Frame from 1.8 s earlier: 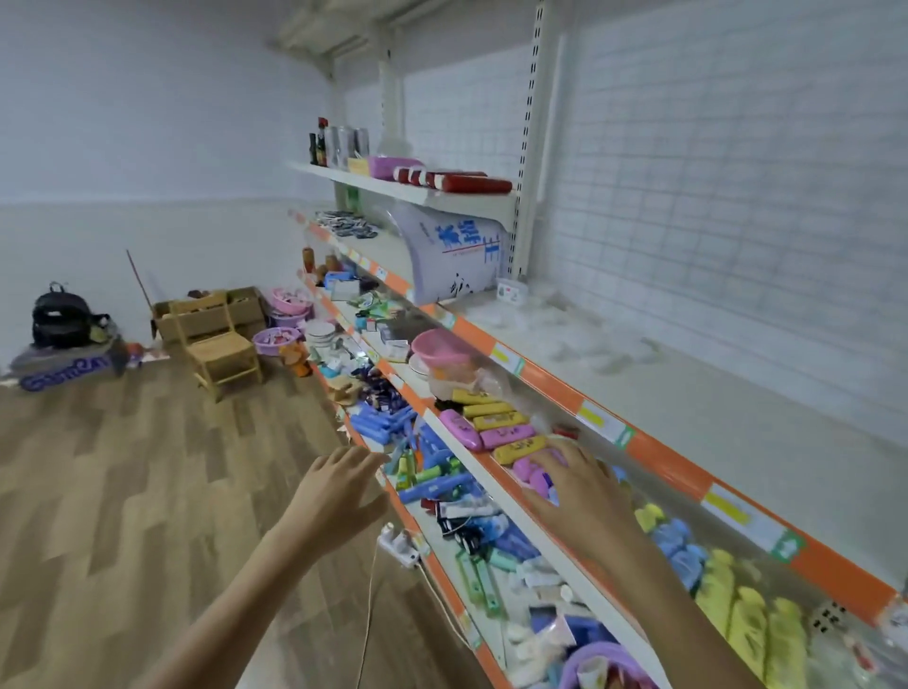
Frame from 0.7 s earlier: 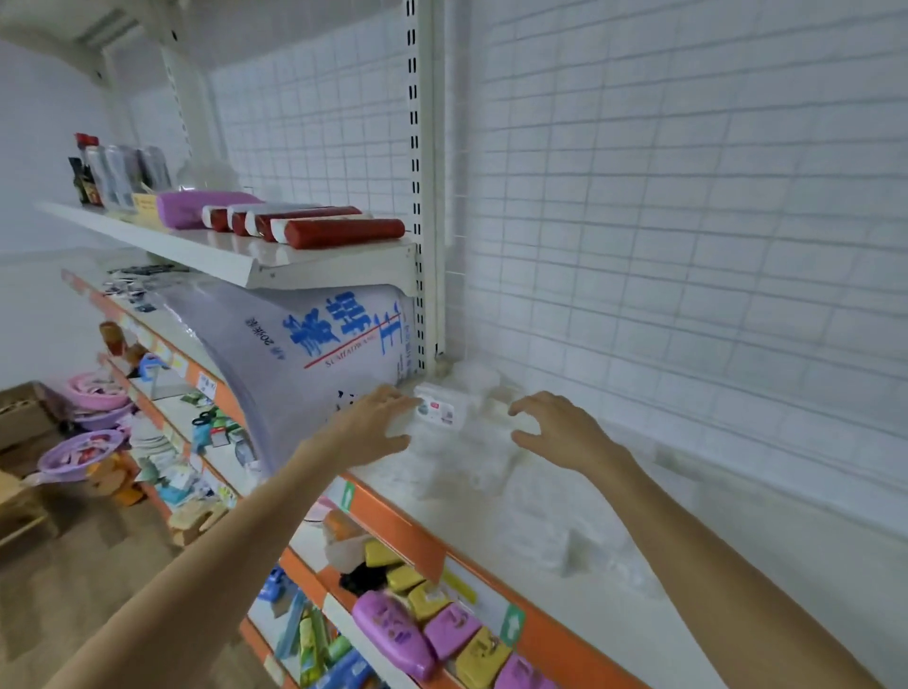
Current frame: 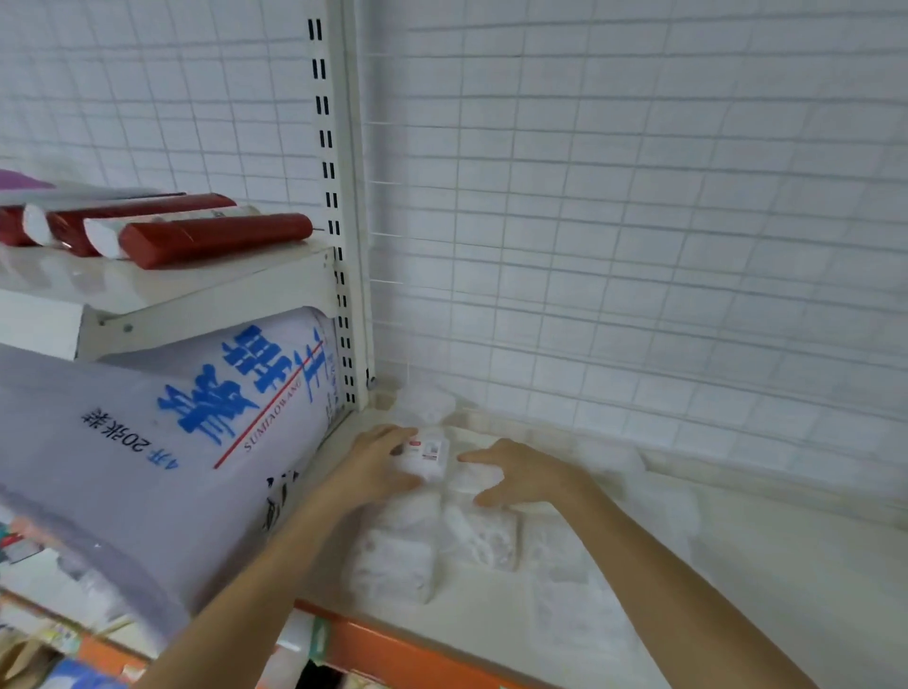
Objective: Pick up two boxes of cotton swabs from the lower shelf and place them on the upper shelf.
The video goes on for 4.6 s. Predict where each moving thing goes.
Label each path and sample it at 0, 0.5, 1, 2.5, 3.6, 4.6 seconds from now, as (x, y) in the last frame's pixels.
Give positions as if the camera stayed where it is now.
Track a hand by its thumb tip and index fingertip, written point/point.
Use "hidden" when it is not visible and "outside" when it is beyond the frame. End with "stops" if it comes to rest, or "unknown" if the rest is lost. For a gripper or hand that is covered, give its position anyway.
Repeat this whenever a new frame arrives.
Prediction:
clear cotton swab box: (424, 455) (422, 456) (406, 456) outside outside outside
clear cotton swab box: (477, 476) (491, 470) (478, 480) hidden outside outside
left hand: (428, 483)/(414, 432) (420, 481)/(414, 427) (394, 491)/(395, 434) outside outside outside
right hand: (474, 501)/(458, 454) (506, 436)/(502, 445) (503, 508)/(497, 458) unknown

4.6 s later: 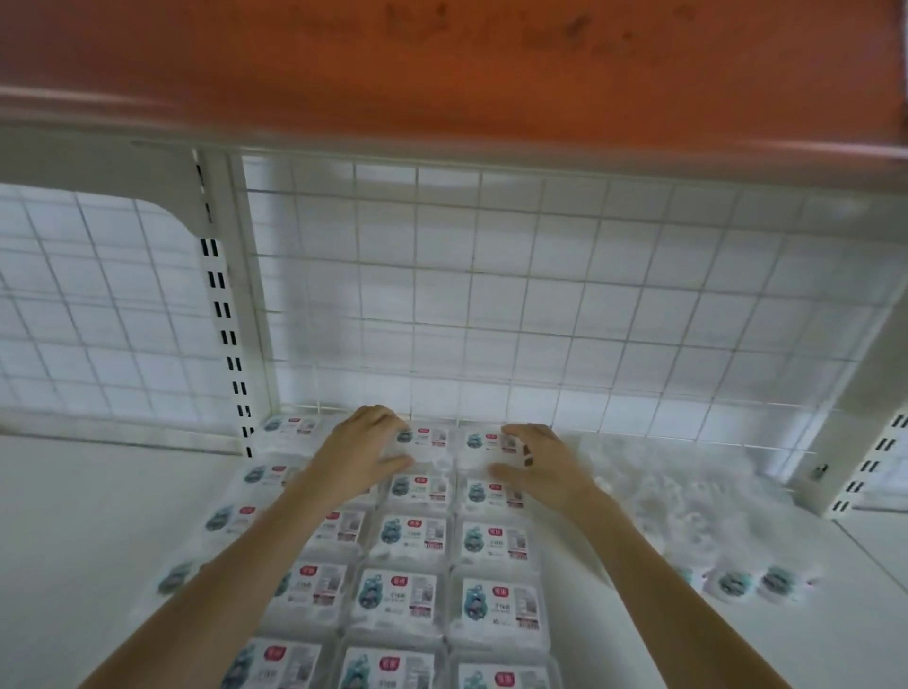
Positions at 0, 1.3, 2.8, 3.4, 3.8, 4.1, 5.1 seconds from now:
clear cotton swab box: (421, 442) (413, 474) hidden hidden hidden hidden hidden
clear cotton swab box: (490, 445) (492, 486) hidden hidden hidden hidden hidden
left hand: (416, 454)/(409, 422) (333, 630)/(324, 588) unknown
right hand: (490, 467)/(502, 427) (593, 659)/(597, 589) unknown

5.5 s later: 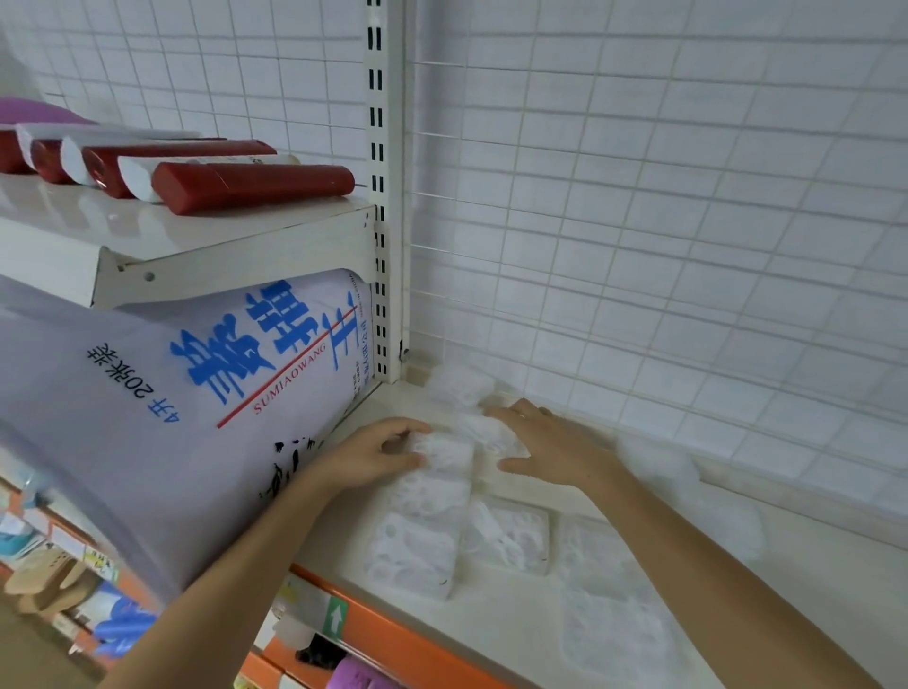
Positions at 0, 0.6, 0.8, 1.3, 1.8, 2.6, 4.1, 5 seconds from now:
clear cotton swab box: (441, 453) (443, 460) (445, 461) (452, 439) (448, 435) (417, 419) hidden hidden
clear cotton swab box: (491, 433) (525, 446) (534, 449) (534, 447) (538, 449) (593, 440) hidden hidden
left hand: (426, 459)/(433, 429) (440, 475)/(454, 448) (442, 478)/(461, 441) (431, 392)/(433, 425) (444, 466)/(430, 418) (401, 453)/(402, 382) unknown
right hand: (501, 457)/(488, 414) (547, 423)/(534, 424) (552, 427)/(543, 435) (534, 479)/(540, 428) (535, 474)/(541, 424) (598, 465)/(599, 389) unknown

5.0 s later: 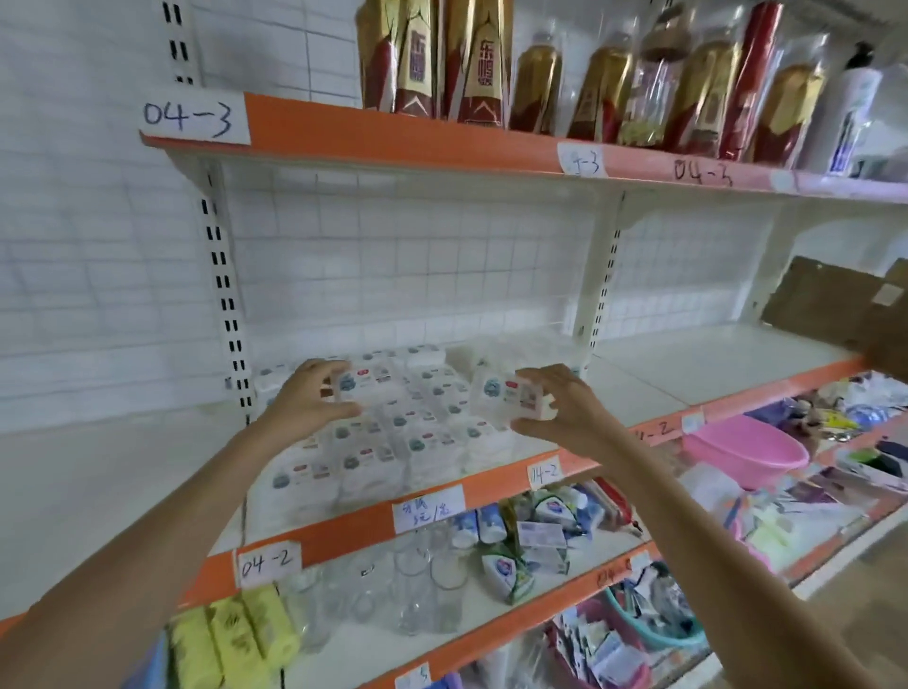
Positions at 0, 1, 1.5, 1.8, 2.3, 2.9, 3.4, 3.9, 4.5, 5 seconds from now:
clear cotton swab box: (365, 384) (386, 374) stops
clear cotton swab box: (509, 395) (434, 367) stops
left hand: (365, 404)/(353, 359) (392, 386)/(370, 361) (389, 384)/(370, 358) (390, 384)/(367, 359) (396, 375)/(373, 348) (414, 489)/(404, 478) outside unknown
right hand: (511, 422)/(515, 368) (445, 376)/(439, 357) (444, 375)/(437, 357) (446, 376)/(439, 355) (447, 374)/(443, 345) (573, 445)/(556, 417) (529, 622)/(495, 583) outside outside outside

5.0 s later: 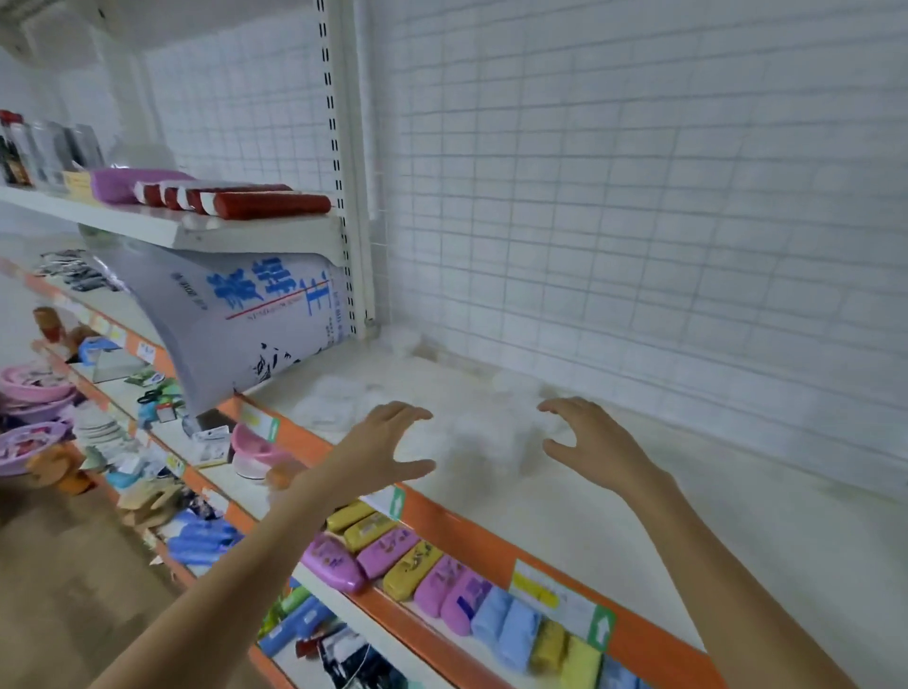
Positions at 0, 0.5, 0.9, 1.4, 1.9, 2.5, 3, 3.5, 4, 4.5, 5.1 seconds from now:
clear cotton swab box: hidden (470, 406) (458, 384) (450, 374) (438, 374) (436, 376) (448, 369) (588, 546) outside outside outside
clear cotton swab box: hidden (524, 419) (500, 423) (505, 399) (507, 407) (500, 409) (545, 412) outside hidden hidden outside
left hand: (438, 464)/(433, 413) (458, 422)/(476, 397) (449, 389)/(463, 383) (446, 364)/(438, 379) (426, 376)/(443, 365) (424, 392)/(436, 364) (435, 387)/(452, 349) (559, 570)/(609, 513) outside outside outside
right hand: (543, 439)/(538, 403) (507, 426)/(507, 408) (493, 444)/(508, 408) (519, 389)/(520, 412) (523, 401)/(523, 390) (492, 433)/(518, 397) (544, 445)/(567, 395) outside unknown

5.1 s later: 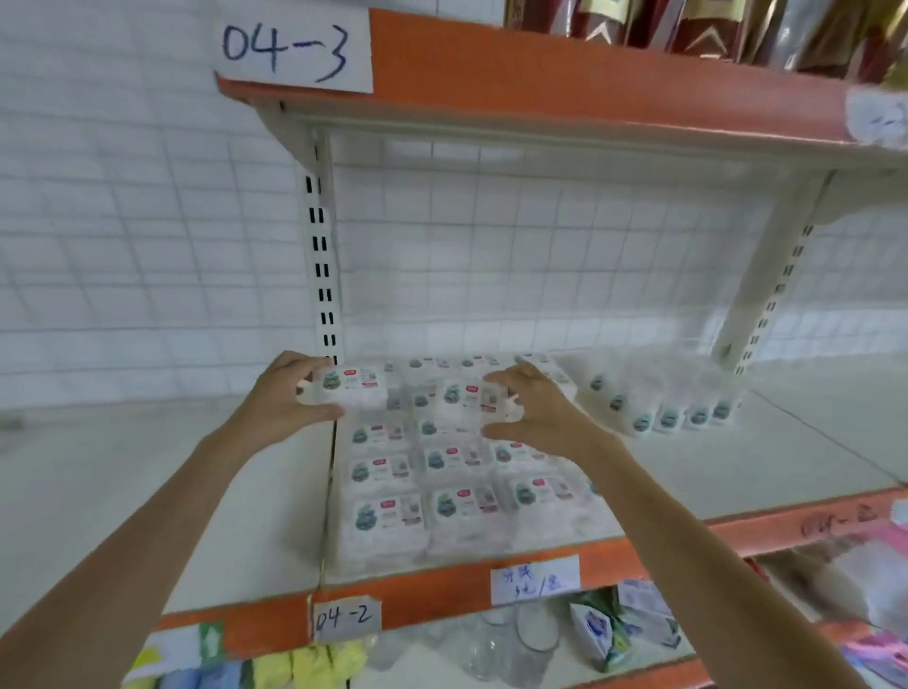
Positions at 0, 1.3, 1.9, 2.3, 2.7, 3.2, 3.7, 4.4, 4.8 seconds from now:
clear cotton swab box: (348, 385) (375, 394) (373, 395) (373, 395) (373, 395) hidden hidden hidden hidden
clear cotton swab box: (472, 399) (433, 388) (434, 391) (434, 391) (434, 391) hidden hidden hidden hidden
left hand: (341, 412)/(334, 363) (372, 412)/(353, 380) (359, 432)/(350, 404) (378, 650)/(361, 598) outside unknown
right hand: (479, 430)/(481, 377) (446, 397)/(441, 377) (512, 433)/(512, 407) (625, 626)/(620, 594) outside outside outside outside outside

